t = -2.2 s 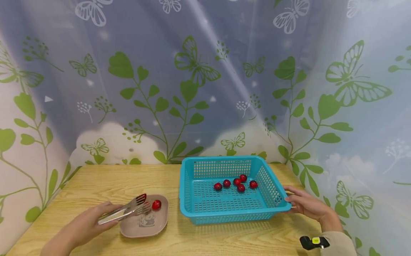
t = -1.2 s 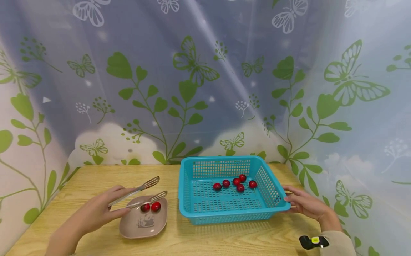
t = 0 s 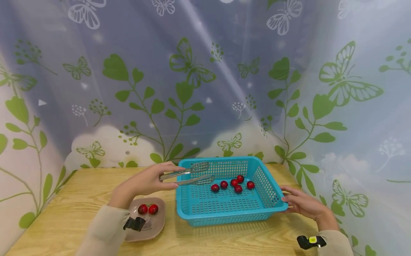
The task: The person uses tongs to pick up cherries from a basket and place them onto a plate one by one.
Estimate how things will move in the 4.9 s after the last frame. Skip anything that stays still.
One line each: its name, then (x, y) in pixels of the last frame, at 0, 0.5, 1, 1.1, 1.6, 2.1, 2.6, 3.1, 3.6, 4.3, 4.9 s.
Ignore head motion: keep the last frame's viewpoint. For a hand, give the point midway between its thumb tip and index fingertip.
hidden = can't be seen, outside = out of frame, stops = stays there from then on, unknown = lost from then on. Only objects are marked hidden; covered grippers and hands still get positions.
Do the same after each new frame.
metal tongs: (186, 176) (197, 173) (205, 174) (206, 175) (204, 180) (210, 180) (208, 181) (208, 174) (198, 171) (181, 171) (158, 181)
red cherry: (215, 188) (215, 188) (215, 188) (215, 188) (215, 188) (215, 188) (215, 184) (218, 173) (214, 168) (199, 169) (178, 176)
left hand: (184, 176) (196, 172) (203, 172) (203, 173) (202, 177) (206, 177) (205, 177) (206, 172) (198, 171) (180, 172) (159, 180)

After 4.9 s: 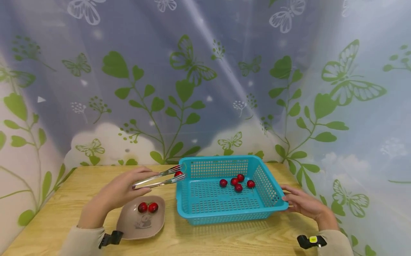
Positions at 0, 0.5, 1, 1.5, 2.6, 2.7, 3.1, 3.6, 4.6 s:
metal tongs: (159, 179) (148, 185) (142, 191) (139, 196) (138, 204) (139, 204) (139, 205) (141, 191) (146, 187)
red cherry: (179, 174) (167, 180) (162, 185) (156, 189) (152, 199) (153, 200) (153, 202) (158, 210) (158, 210)
left hand: (159, 179) (148, 186) (143, 191) (140, 195) (140, 203) (140, 204) (140, 204) (141, 192) (148, 187)

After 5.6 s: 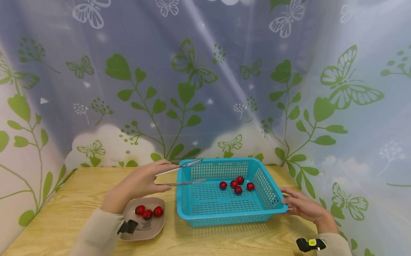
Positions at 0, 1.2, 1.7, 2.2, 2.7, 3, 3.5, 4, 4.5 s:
metal tongs: (179, 175) (214, 172) (226, 175) (235, 180) (238, 182) (239, 183) (237, 184) (240, 184) (235, 177)
left hand: (177, 175) (211, 170) (224, 173) (231, 177) (234, 179) (233, 181) (232, 180) (235, 180) (232, 176)

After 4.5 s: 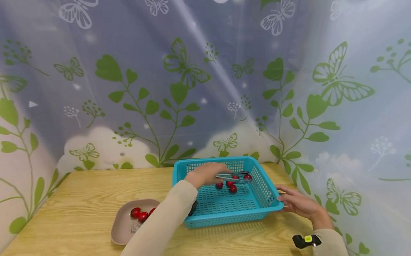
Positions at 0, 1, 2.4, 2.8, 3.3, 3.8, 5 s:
metal tongs: (231, 176) (213, 166) (167, 170) (151, 177) (134, 189) (123, 201) (119, 216)
red cherry: (247, 178) (234, 163) (191, 161) (176, 167) (161, 176) (151, 188) (148, 208)
left hand: (228, 175) (208, 167) (163, 173) (149, 179) (134, 190) (124, 203) (121, 215)

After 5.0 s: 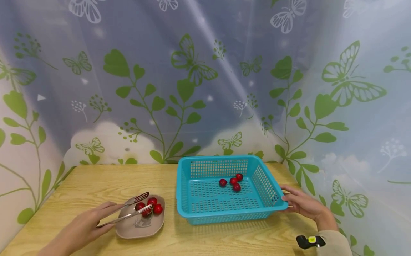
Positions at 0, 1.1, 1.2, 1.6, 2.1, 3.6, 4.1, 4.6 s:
metal tongs: (125, 211) (148, 190) (151, 188) (162, 181) (179, 174) (216, 173) (221, 170) (229, 172)
left hand: (127, 210) (150, 191) (153, 188) (162, 181) (179, 175) (214, 172) (219, 170) (227, 171)

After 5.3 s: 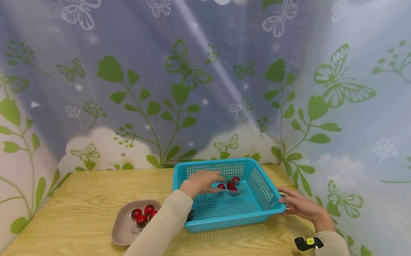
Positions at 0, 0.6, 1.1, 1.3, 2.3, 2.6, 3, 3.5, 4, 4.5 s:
metal tongs: (224, 186) (224, 188) (224, 188) (225, 188) (224, 182) (226, 176) (219, 169) (202, 168) (182, 170) (158, 174)
red cherry: (234, 191) (234, 191) (234, 191) (235, 190) (238, 184) (240, 176) (237, 170) (219, 166) (200, 166) (179, 167)
left hand: (222, 184) (220, 186) (220, 187) (221, 187) (222, 181) (222, 175) (215, 171) (199, 169) (180, 171) (159, 174)

